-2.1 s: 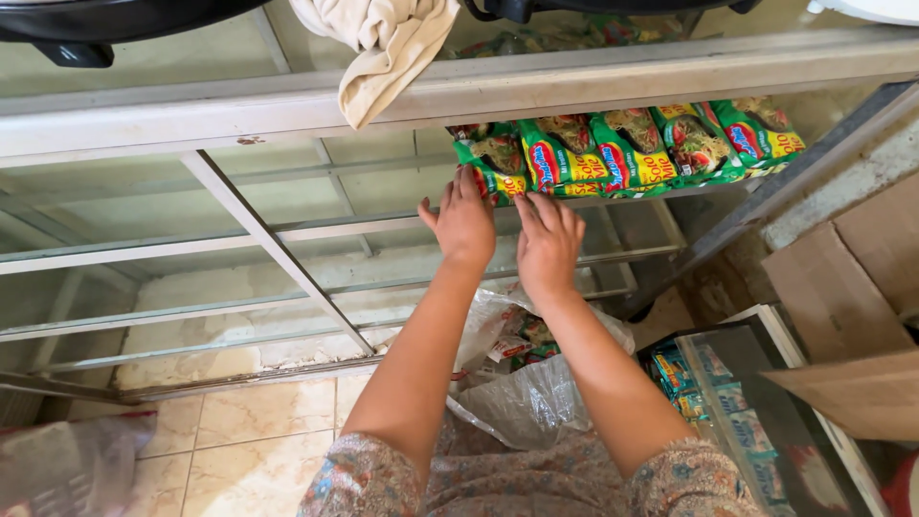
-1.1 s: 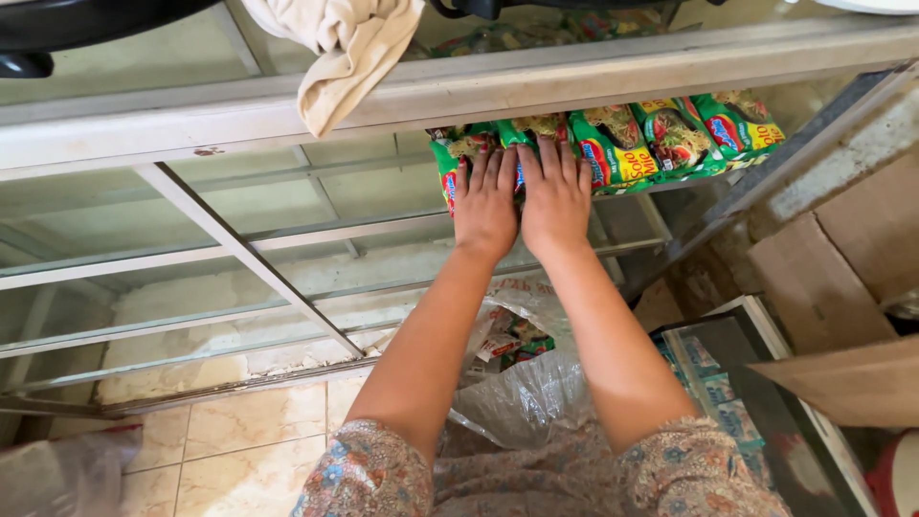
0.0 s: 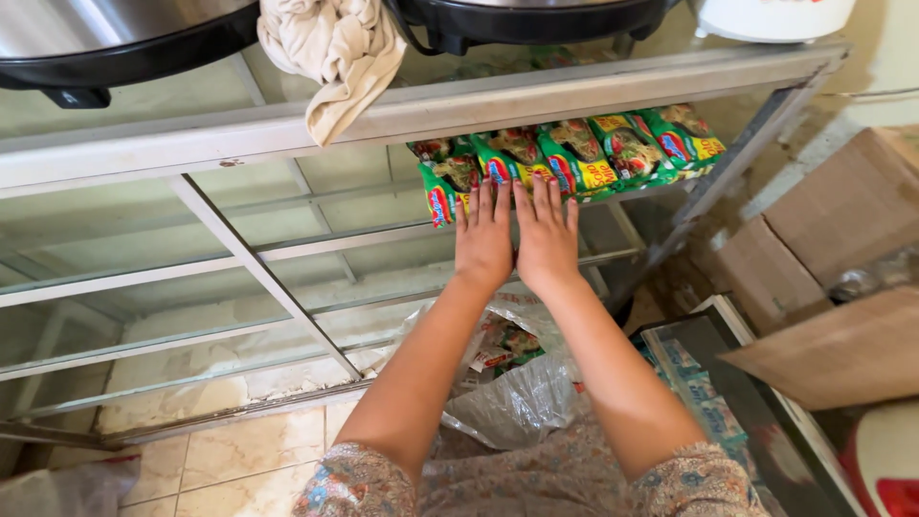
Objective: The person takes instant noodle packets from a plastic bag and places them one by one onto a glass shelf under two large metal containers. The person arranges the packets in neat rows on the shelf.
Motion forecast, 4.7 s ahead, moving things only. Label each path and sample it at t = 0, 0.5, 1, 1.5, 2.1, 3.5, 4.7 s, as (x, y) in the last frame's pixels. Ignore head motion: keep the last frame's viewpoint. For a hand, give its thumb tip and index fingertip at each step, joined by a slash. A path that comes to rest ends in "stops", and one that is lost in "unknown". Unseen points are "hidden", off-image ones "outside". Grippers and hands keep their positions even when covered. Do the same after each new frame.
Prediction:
green instant noodle packet: hidden hidden hidden hidden (482, 435) (543, 377) (637, 216)
translucent plastic bag: (505, 376) (505, 376) (474, 371) (478, 387) (478, 386) (520, 414) (520, 414)
left hand: (508, 235)/(502, 178) (513, 299)/(515, 250) (477, 379)/(472, 374) (465, 450)/(461, 427) (470, 473)/(466, 462) (537, 394)/(516, 362) (613, 218)/(586, 207)
right hand: (525, 236)/(520, 184) (521, 297)/(526, 245) (497, 376)/(492, 358) (511, 409)/(514, 403) (497, 423)/(491, 421) (564, 382)/(559, 374) (642, 231)/(662, 203)

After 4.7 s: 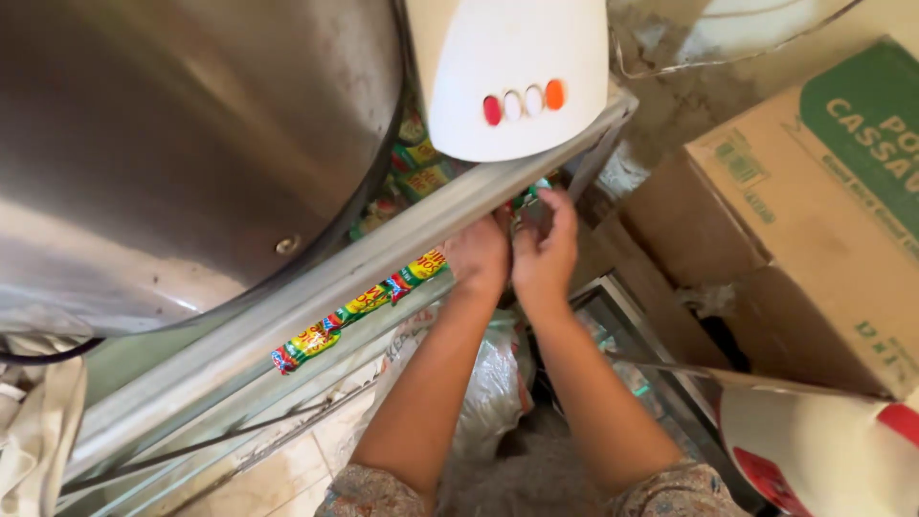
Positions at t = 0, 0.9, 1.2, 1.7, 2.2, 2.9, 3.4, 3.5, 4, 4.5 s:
green instant noodle packet: (527, 204) hidden hidden hidden hidden (580, 133) hidden hidden hidden hidden
translucent plastic bag: (481, 376) (481, 376) (481, 376) (481, 376) (481, 376) (481, 376) (481, 376) (481, 376) (475, 325) (463, 345)
left hand: (505, 206)/(478, 195) (496, 221)/(471, 191) (496, 213)/(475, 188) (487, 198)/(470, 175) (487, 191)/(467, 167) (544, 191)/(536, 130) (451, 302)/(454, 280) (436, 303)/(438, 285) (444, 351)/(442, 349) (438, 322)/(432, 289)
right hand: (529, 227)/(544, 193) (494, 200)/(529, 165) (491, 205)/(520, 172) (498, 195)/(539, 170) (502, 195)/(537, 169) (571, 171)/(595, 129) (483, 273)/(485, 246) (467, 293)/(465, 265) (473, 348)/(466, 344) (494, 305)/(480, 280)

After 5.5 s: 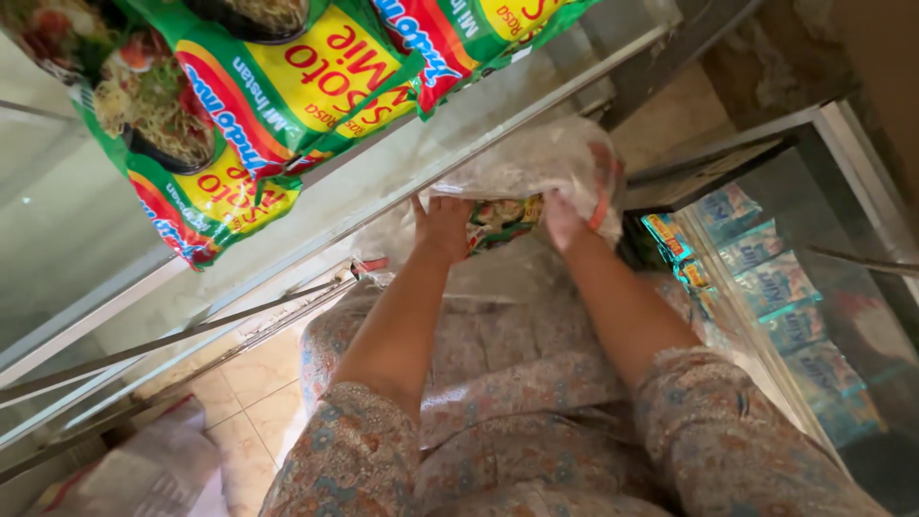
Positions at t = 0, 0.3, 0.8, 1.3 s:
green instant noodle packet: (503, 220) (505, 221) (506, 218) (533, 208)
translucent plastic bag: (510, 208) (512, 205) (486, 236) (458, 267)
left hand: (459, 245)/(463, 200) (477, 240)/(470, 198) (495, 228)/(480, 197) (536, 235)/(491, 178)
right hand: (549, 177)/(566, 156) (534, 184)/(542, 162) (523, 214)/(530, 198) (570, 185)/(549, 176)

